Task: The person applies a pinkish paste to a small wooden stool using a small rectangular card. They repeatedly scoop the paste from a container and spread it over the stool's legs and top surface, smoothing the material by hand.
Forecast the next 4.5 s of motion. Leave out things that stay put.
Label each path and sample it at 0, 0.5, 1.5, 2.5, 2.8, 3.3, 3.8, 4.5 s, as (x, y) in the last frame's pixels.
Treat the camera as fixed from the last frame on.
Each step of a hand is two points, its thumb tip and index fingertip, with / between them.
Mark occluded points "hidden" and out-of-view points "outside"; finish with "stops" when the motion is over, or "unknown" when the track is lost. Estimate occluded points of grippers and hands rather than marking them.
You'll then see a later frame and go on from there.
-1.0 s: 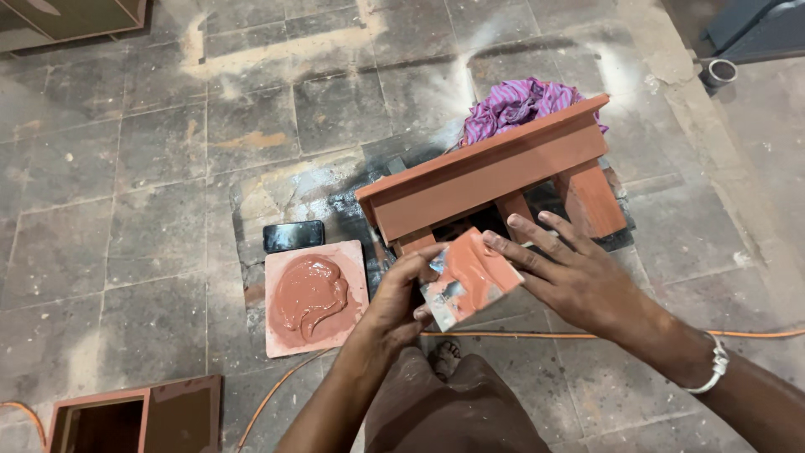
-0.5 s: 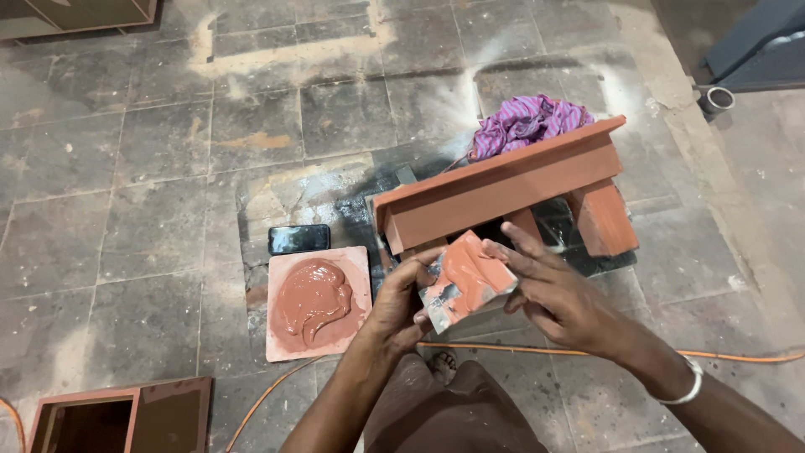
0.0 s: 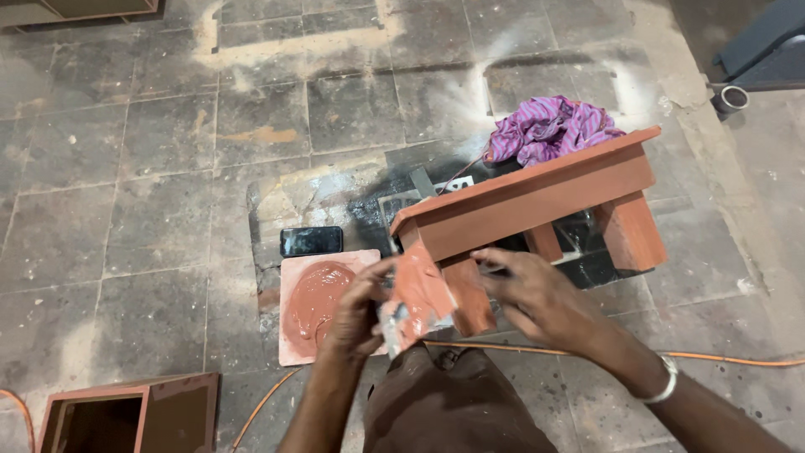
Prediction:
small rectangular card smeared with pink paste: (414, 298) (403, 309) (652, 336) (561, 389) (498, 406) outside outside outside
left hand: (383, 294)/(412, 264) (373, 308)/(400, 277) (608, 321)/(633, 297) (521, 385)/(537, 356) (465, 407)/(477, 391) outside outside outside/(362, 442)
right hand: (501, 303)/(469, 270) (469, 252)/(446, 218) (717, 336)/(668, 304) (561, 373)/(520, 342) (517, 428)/(472, 392) outside outside outside/(368, 427)

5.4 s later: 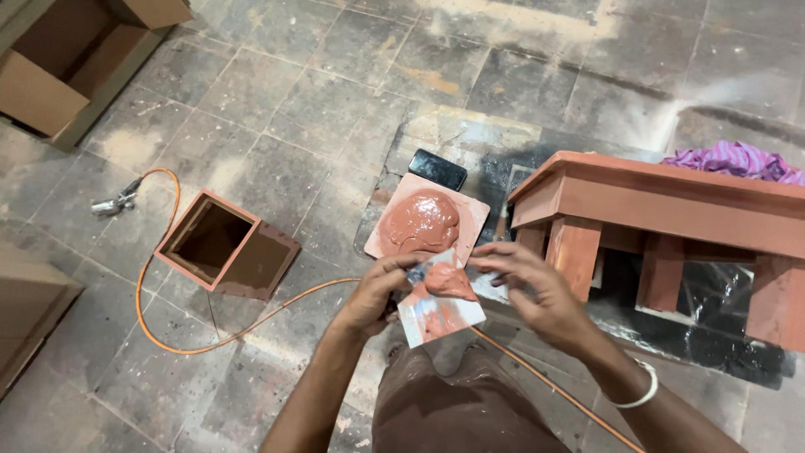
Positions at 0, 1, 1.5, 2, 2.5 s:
small rectangular card smeared with pink paste: (439, 301) (417, 251) (420, 279) (700, 447) (509, 334)
left hand: (409, 283)/(435, 260) (369, 280)/(377, 278) (380, 283)/(388, 283) (445, 324)/(454, 324) (445, 324)/(455, 323)
right hand: (512, 290)/(477, 264) (415, 274)/(411, 250) (415, 289)/(417, 282) (628, 380)/(633, 374) (517, 352)/(513, 347)

